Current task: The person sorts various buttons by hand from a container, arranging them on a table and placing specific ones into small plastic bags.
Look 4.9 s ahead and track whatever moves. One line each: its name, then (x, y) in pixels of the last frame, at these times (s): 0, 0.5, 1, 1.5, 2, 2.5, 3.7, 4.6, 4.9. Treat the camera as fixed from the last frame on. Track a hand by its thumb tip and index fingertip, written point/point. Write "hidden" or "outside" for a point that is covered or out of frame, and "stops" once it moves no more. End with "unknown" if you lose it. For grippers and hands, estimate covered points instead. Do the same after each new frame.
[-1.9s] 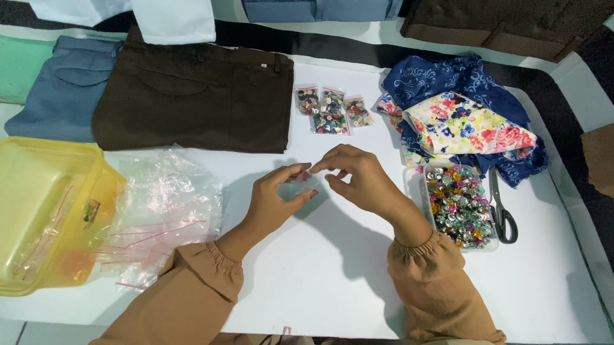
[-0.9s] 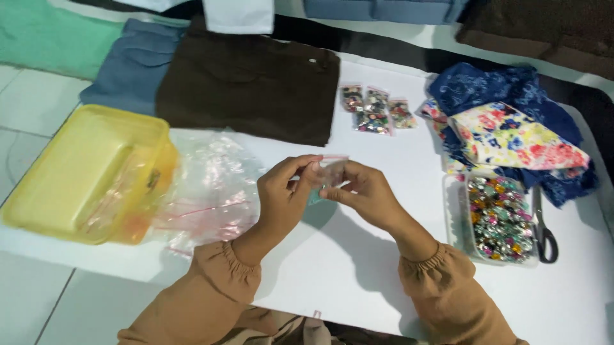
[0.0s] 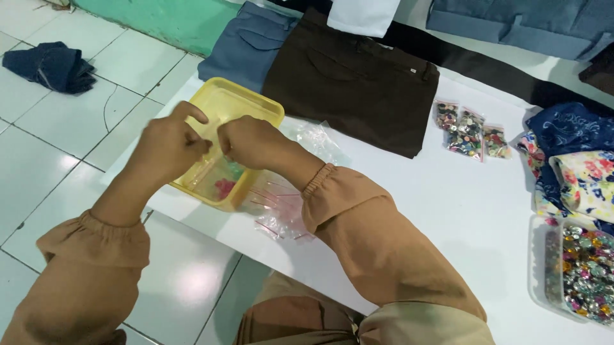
left hand: (206, 150)/(202, 126) (216, 170)/(216, 155) (269, 131)/(266, 116) (462, 205)/(471, 194) (568, 272)/(576, 264) (575, 285)/(587, 277) (573, 239)/(578, 235) (597, 242)/(605, 240) (600, 244)/(611, 242)
right hand: (230, 157)/(226, 153) (245, 161)/(242, 168) (285, 156)/(283, 153) (478, 225)/(476, 216) outside outside (596, 251)/(597, 241) outside outside

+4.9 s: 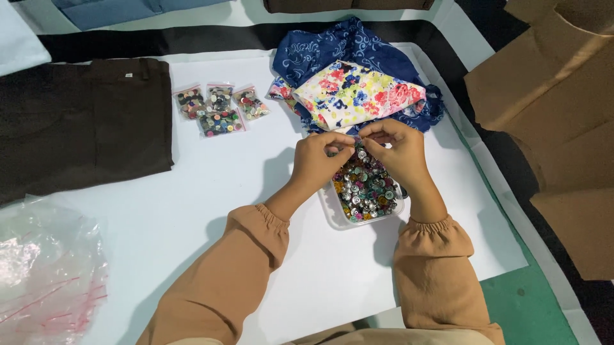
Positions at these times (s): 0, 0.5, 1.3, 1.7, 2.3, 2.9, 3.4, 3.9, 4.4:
amber button: hidden (278, 163) (219, 183) stops
amber button: hidden (296, 164) (227, 181) stops
left hand: (347, 150)/(353, 144) (278, 167)/(278, 160) (217, 185)/(217, 181) (251, 195)/(254, 186) (335, 193)/(333, 186) (338, 187)/(336, 185) (343, 171)/(347, 160) (337, 175)/(340, 166) (335, 177)/(338, 166)
right hand: (363, 143)/(361, 132) (298, 171)/(293, 155) (230, 185)/(220, 163) (278, 180)/(264, 161) (357, 184)/(353, 172) (354, 187)/(355, 174) (343, 165)/(345, 161) (356, 165)/(351, 158) (351, 168)/(350, 160)

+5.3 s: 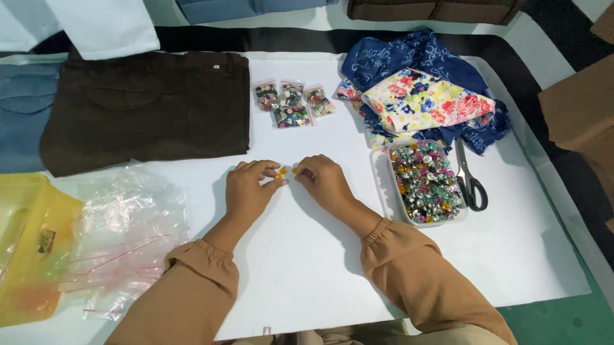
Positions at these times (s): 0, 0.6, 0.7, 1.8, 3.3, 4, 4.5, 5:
left hand: (280, 182)/(277, 169) (282, 181)/(280, 164) (283, 180)/(281, 162) (396, 193)/(391, 191) (279, 184)/(278, 182) (321, 187)/(323, 180) (394, 173)/(396, 171) (393, 173)/(394, 169)
right hand: (302, 177)/(298, 174) (298, 179)/(296, 165) (301, 180)/(297, 165) (450, 212)/(445, 200) (299, 182)/(297, 174) (383, 155)/(377, 146) (413, 167)/(405, 163) (412, 173)/(406, 167)

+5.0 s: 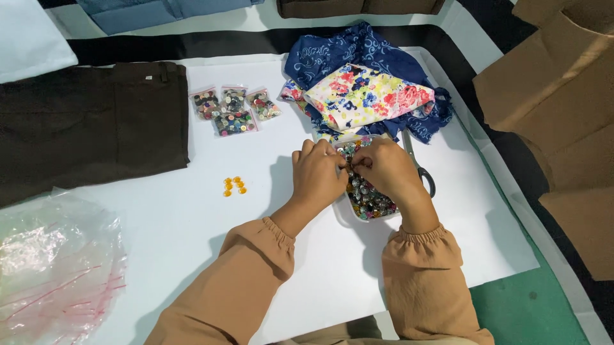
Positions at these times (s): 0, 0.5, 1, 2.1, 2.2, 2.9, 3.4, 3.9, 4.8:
left hand: (340, 172)/(341, 168) (341, 171)/(341, 169) (339, 167)/(337, 167) (223, 202)/(221, 198) (224, 204)/(223, 196) (219, 203)/(218, 192) (222, 202)/(221, 187) (220, 196)/(220, 179) (222, 201)/(224, 185)
right hand: (359, 170)/(353, 164) (358, 172)/(355, 166) (356, 161)/(356, 152) (251, 200)/(246, 191) (251, 201)/(246, 189) (259, 194)/(247, 183) (258, 194)/(246, 180) (254, 193)/(241, 178) (254, 197)/(244, 182)

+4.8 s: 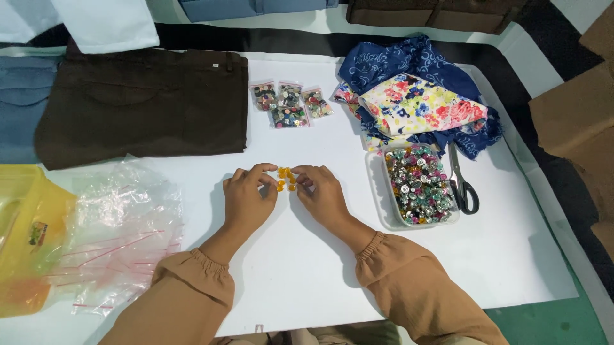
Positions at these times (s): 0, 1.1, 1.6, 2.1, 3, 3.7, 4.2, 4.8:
small clear zip bag: hidden hidden hidden hidden hidden (111, 256) (166, 198) (247, 170)
left hand: (272, 187)/(275, 173) (405, 186)/(414, 170) (403, 172)/(408, 163) (406, 168)/(410, 161) (105, 263)/(113, 219) (94, 250)/(99, 249) (165, 189)/(161, 187) (251, 168)/(249, 164)
right hand: (301, 188)/(294, 172) (442, 155)/(439, 141) (419, 164)/(419, 156) (422, 161)/(419, 155) (157, 231)/(147, 224) (117, 254)/(107, 240) (189, 185)/(178, 184) (262, 158)/(256, 150)

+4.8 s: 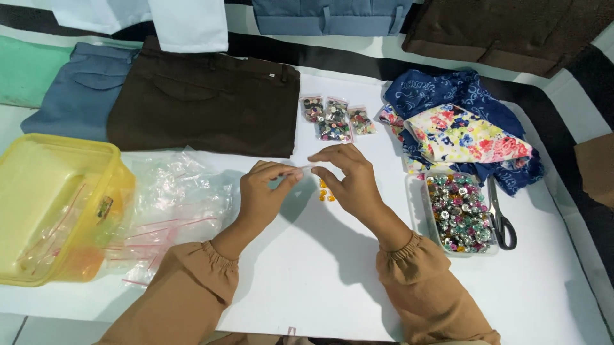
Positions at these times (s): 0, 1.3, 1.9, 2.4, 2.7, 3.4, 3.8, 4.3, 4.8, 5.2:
small clear zip bag: (297, 176) (291, 184) (293, 185) (292, 184) (296, 190) stops
amber button: (322, 198) (322, 198) (323, 196) (319, 188) (317, 181) hidden hidden hidden hidden hidden
left hand: (299, 175)/(298, 171) (306, 189)/(296, 167) (308, 191)/(297, 167) (309, 190)/(296, 166) (316, 199)/(305, 174) (314, 196)/(302, 169) stops
right hand: (314, 167)/(311, 159) (336, 194)/(334, 191) (326, 200)/(322, 193) (331, 185)/(329, 178) (318, 187)/(316, 175) (332, 190)/(332, 178) (332, 192)/(327, 183) (324, 193)/(323, 185) (318, 172)/(318, 160) (332, 190)/(327, 173)

